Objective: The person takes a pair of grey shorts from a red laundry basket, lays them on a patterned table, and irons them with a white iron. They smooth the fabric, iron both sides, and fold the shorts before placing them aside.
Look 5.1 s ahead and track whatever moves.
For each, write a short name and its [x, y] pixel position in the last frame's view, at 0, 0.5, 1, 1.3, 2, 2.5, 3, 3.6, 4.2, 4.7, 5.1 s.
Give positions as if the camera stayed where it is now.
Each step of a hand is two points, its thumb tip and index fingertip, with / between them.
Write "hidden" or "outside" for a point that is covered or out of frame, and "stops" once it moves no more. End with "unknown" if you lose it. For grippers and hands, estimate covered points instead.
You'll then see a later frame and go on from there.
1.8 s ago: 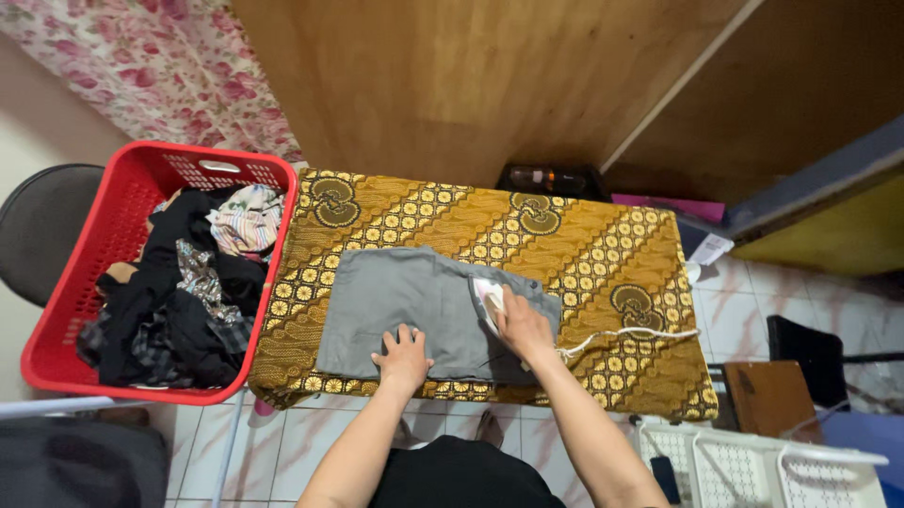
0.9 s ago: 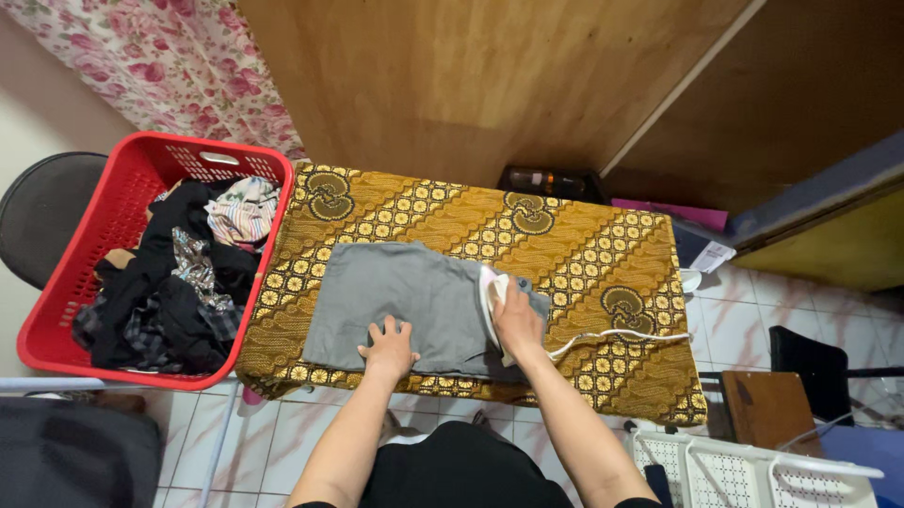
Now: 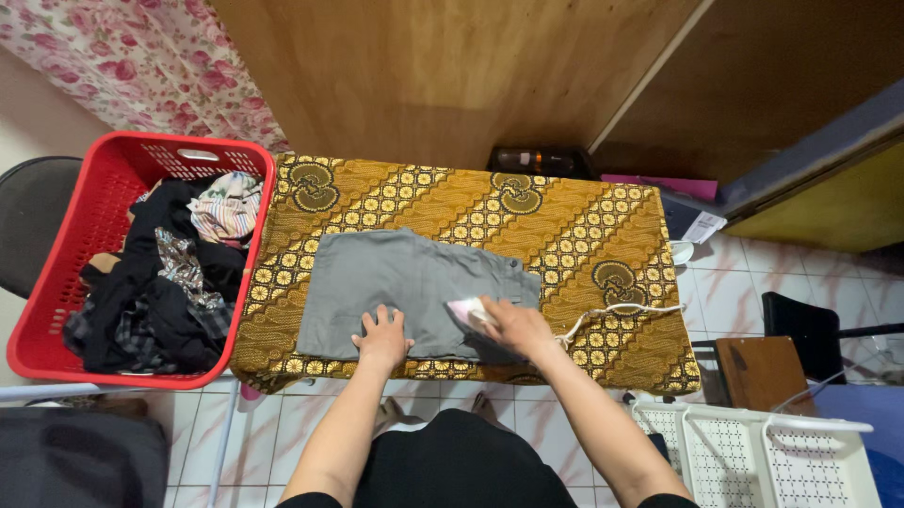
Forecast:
white and pink clothes iron: [483, 320] [519, 329] [523, 317] [523, 312] [479, 299] [481, 300] [466, 301] [447, 303] [391, 275] [390, 274] [369, 269]
left hand: [412, 344]/[398, 311] [415, 343]/[397, 309] [417, 345]/[396, 310] [416, 346]/[396, 311] [416, 348]/[396, 311] [415, 349]/[395, 312] [397, 337]/[365, 305] [353, 340]/[322, 309] [346, 345]/[313, 310] unknown
right hand: [486, 325]/[482, 299] [520, 318]/[531, 295] [526, 294]/[546, 294] [530, 290]/[549, 292] [479, 288]/[491, 269] [478, 286]/[488, 272] [470, 302]/[468, 284] [460, 312]/[445, 285] [387, 275]/[391, 253] [390, 275]/[391, 253] [368, 269]/[367, 246]

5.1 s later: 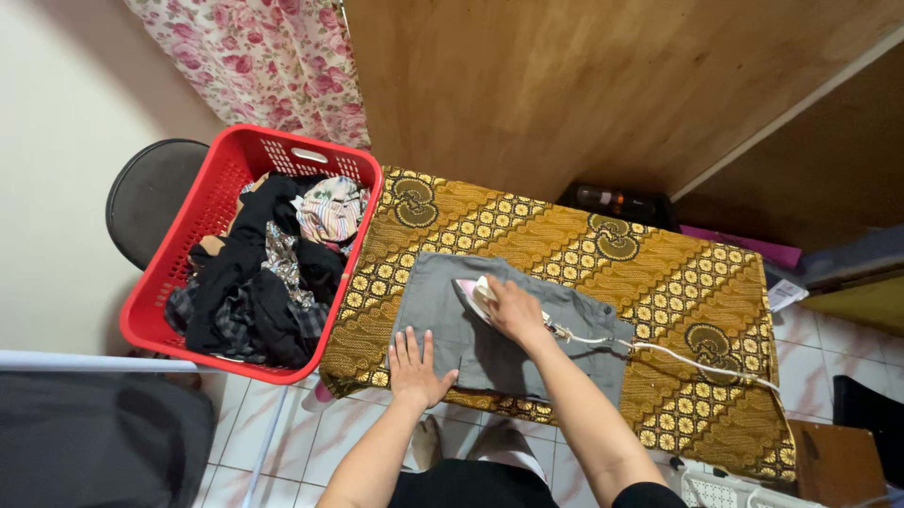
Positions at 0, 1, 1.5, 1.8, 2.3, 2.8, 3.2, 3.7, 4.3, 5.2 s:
white and pink clothes iron: [487, 302] [499, 273] [475, 274] [456, 271] [463, 294] [496, 316] [472, 324] [468, 317] [485, 322] [495, 324]
left hand: [456, 371]/[425, 331] [452, 370]/[421, 328] [420, 350]/[411, 315] [420, 353]/[409, 300] [416, 361]/[404, 290] [415, 349]/[403, 282] [406, 337]/[401, 262] [403, 337]/[410, 260] [405, 334]/[401, 258] [404, 336]/[407, 268]
right hand: [487, 302]/[488, 278] [498, 265]/[509, 244] [474, 272]/[477, 250] [454, 267]/[457, 245] [466, 295]/[460, 274] [500, 319]/[496, 295] [476, 327]/[468, 304] [473, 324]/[466, 301] [490, 329]/[484, 304] [500, 327]/[495, 302]

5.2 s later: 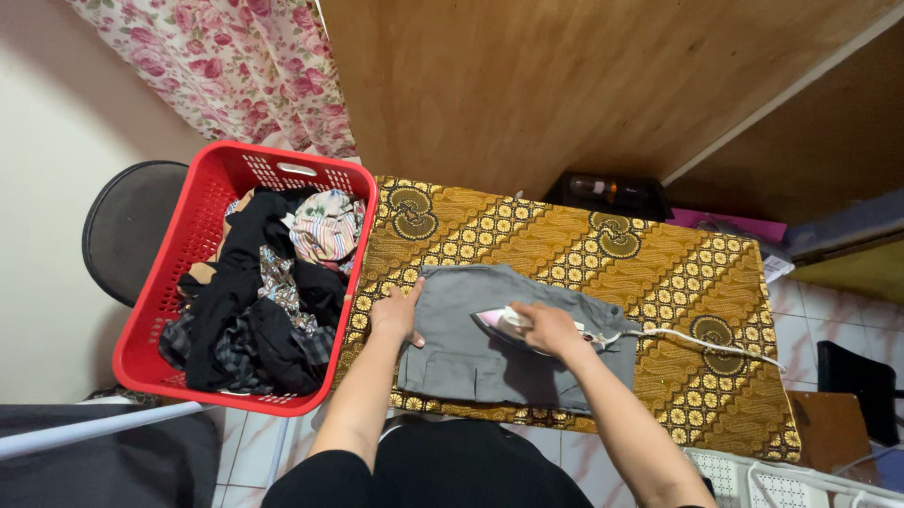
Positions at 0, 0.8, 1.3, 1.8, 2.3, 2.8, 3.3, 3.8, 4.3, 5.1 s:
white and pink clothes iron: [513, 327] [528, 348] [486, 365] [538, 380] [473, 364] [478, 303] [499, 310] [548, 349] [519, 370] [458, 332]
left hand: [421, 347]/[417, 276] [432, 355]/[432, 322] [438, 387]/[426, 339] [437, 387]/[425, 338] [429, 381]/[406, 342] [428, 379]/[422, 331] [426, 389]/[421, 318] [425, 392]/[420, 317] [423, 383]/[391, 366] [413, 377]/[399, 376]
right hand: [519, 330]/[511, 305] [528, 347]/[524, 321] [491, 370]/[480, 343] [543, 386]/[535, 359] [478, 369]/[467, 343] [477, 301]/[478, 278] [501, 313]/[498, 289] [552, 345]/[552, 319] [524, 377]/[515, 348] [460, 335]/[446, 309]

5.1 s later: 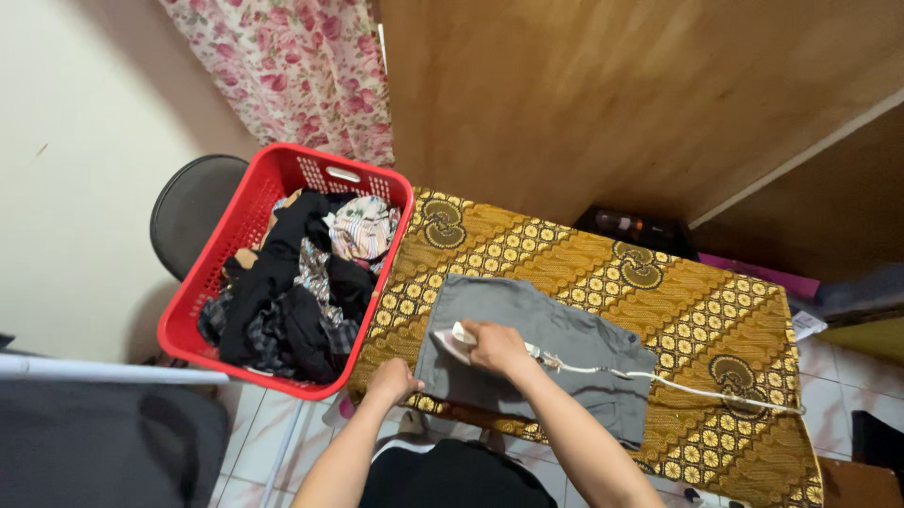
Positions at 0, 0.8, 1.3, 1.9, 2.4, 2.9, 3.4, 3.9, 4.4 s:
white and pink clothes iron: [470, 346] [547, 405] [617, 426] [610, 384] [581, 393] [608, 420] [587, 415] [555, 386] [606, 387]
left hand: [422, 387]/[408, 384] [445, 383]/[437, 364] [479, 403]/[464, 374] [482, 401]/[468, 374] [480, 403]/[467, 373] [483, 404]/[469, 372] [477, 401]/[464, 371] [501, 404]/[482, 369] [502, 405]/[484, 370]
right hand: [473, 348]/[461, 322] [548, 409]/[540, 380] [623, 428]/[615, 399] [613, 382]/[614, 358] [581, 392]/[575, 364] [609, 422]/[602, 393] [595, 421]/[584, 391] [558, 387]/[554, 360] [603, 378]/[609, 355]

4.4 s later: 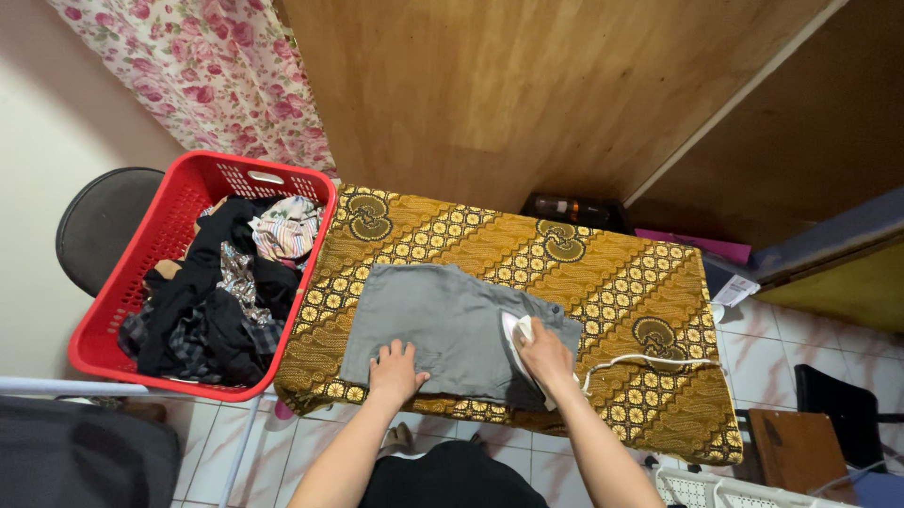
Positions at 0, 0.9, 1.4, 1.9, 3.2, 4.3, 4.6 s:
white and pink clothes iron: [525, 349] [513, 334] [540, 360] [553, 351] [500, 376] [437, 328] [414, 319]
left hand: [427, 377]/[409, 346] [432, 383]/[418, 334] [432, 381]/[418, 333] [431, 382]/[417, 333] [426, 379]/[405, 334] [412, 385]/[384, 342] [393, 360]/[375, 332]
right hand: [521, 339]/[528, 318] [510, 326]/[520, 310] [539, 354]/[544, 334] [553, 332]/[569, 327] [509, 378]/[496, 353] [443, 333]/[434, 310] [421, 320]/[410, 297]

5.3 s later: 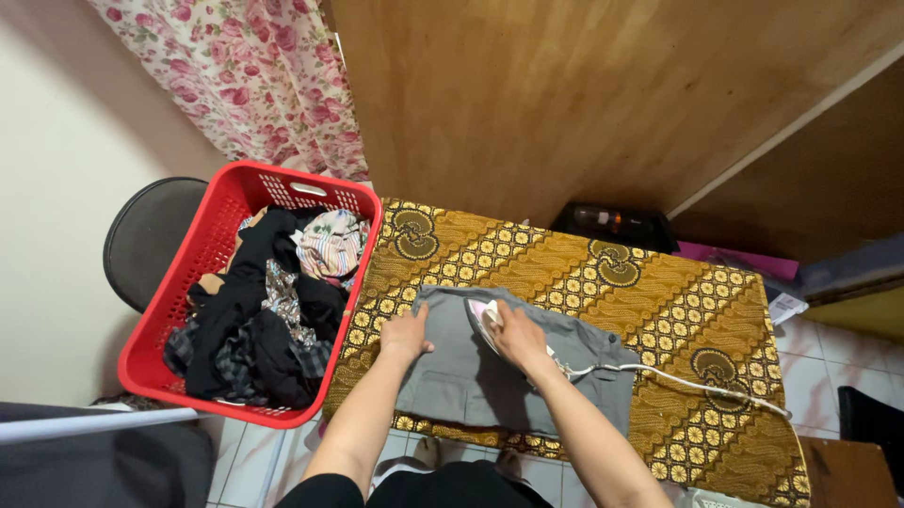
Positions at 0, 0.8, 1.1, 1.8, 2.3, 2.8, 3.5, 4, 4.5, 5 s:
white and pink clothes iron: [493, 327] [467, 350] [456, 358] [443, 395] [497, 409] [583, 408] [716, 349] [716, 368] stops
left hand: [433, 351]/[423, 298] [412, 366]/[413, 292] [412, 382]/[383, 367] [398, 401]/[384, 395] [400, 400]/[387, 391] [465, 402]/[452, 379] [537, 448]/[530, 401] [535, 447]/[530, 405] [536, 444]/[528, 397] [516, 431]/[524, 407]
right hand: [492, 324]/[498, 301] [470, 356]/[459, 329] [459, 360]/[448, 334] [449, 401]/[438, 374] [506, 413]/[497, 385] [606, 414]/[602, 388] [717, 369]/[739, 364] [712, 389]/[722, 380] [710, 392]/[741, 385] [650, 415]/[665, 416]

